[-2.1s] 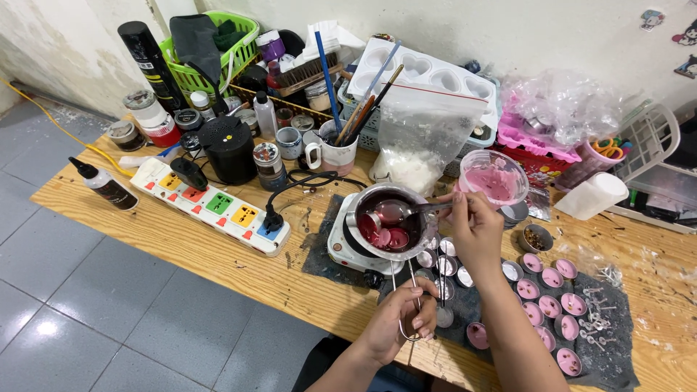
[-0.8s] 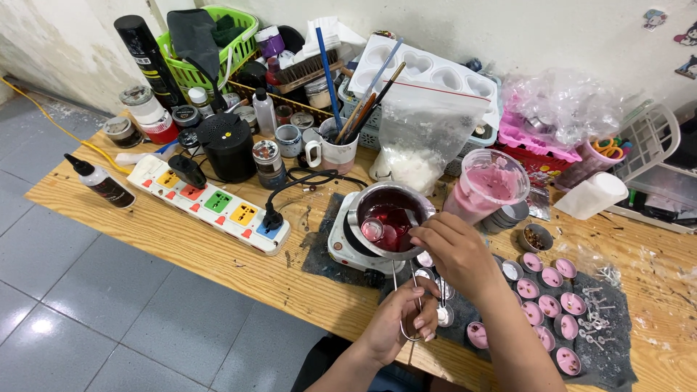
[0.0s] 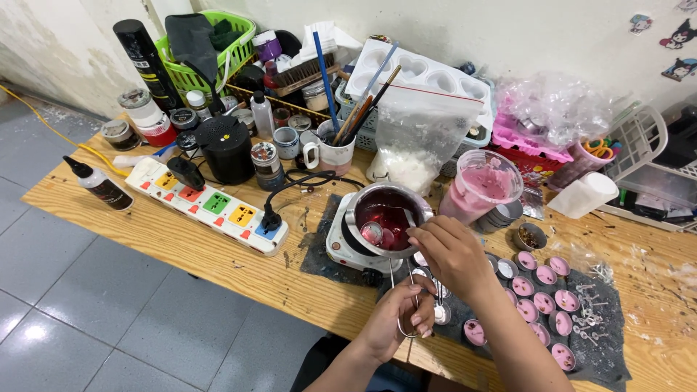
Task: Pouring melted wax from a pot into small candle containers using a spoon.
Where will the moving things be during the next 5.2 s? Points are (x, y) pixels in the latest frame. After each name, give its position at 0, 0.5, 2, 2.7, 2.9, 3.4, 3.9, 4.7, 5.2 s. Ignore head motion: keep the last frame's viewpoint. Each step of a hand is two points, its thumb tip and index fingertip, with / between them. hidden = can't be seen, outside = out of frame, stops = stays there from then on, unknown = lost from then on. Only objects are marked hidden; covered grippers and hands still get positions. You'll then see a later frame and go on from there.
metal spoon: (409, 219) (400, 218) (407, 206) (436, 210) (430, 217) stops
metal tweezers: (439, 289) (439, 289) (439, 289) (439, 289) (453, 280) (484, 261) (511, 245) (464, 238) (432, 233)
small metal tealight cup: hidden hidden hidden hidden (394, 224) (394, 224) (394, 224) (394, 224) (410, 237)
left hand: (414, 285)/(432, 293) (413, 287)/(431, 294) (414, 288)/(432, 295) (421, 287)/(436, 292) (426, 287)/(440, 292) (441, 283)/(451, 288) (443, 291)/(453, 294) (447, 293)/(464, 295) (445, 294)/(466, 296)
right hand: (411, 239)/(412, 231) (400, 240)/(400, 232) (426, 226)/(425, 218) (441, 218)/(445, 191) (494, 222)/(493, 223) (450, 284)/(454, 280) (524, 270)/(507, 253) (417, 230)/(438, 226) (456, 259)/(456, 249)

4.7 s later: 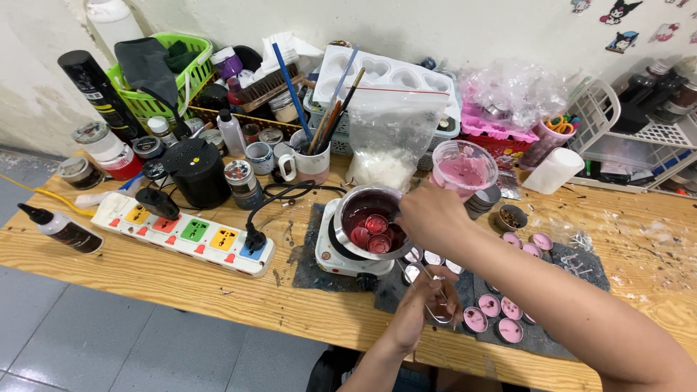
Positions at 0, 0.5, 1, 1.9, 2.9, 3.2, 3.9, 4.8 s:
metal tweezers: (442, 225) (413, 224) (442, 240) (444, 228) (448, 230) (460, 231) (495, 273) (432, 231)
small metal tealight cup: (376, 224) (393, 231) (413, 233) (416, 218) (421, 224) (429, 223) (478, 279) (460, 279)
right hand: (399, 224)/(418, 217) (439, 246)/(439, 237) (451, 252)/(458, 245) (456, 240)/(461, 236) (463, 242)/(470, 238) (477, 242)/(479, 236) (522, 288)/(520, 286) (436, 239)/(443, 230)

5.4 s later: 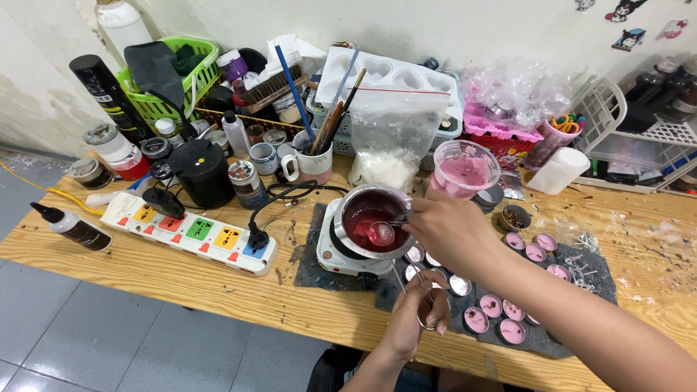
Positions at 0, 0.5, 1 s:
metal tweezers: (399, 223) (428, 235) (434, 238)
small metal tealight cup: (381, 233) (401, 233) (406, 234)
right hand: (409, 229)/(424, 231) (441, 249)/(447, 241) (446, 251)/(451, 245)

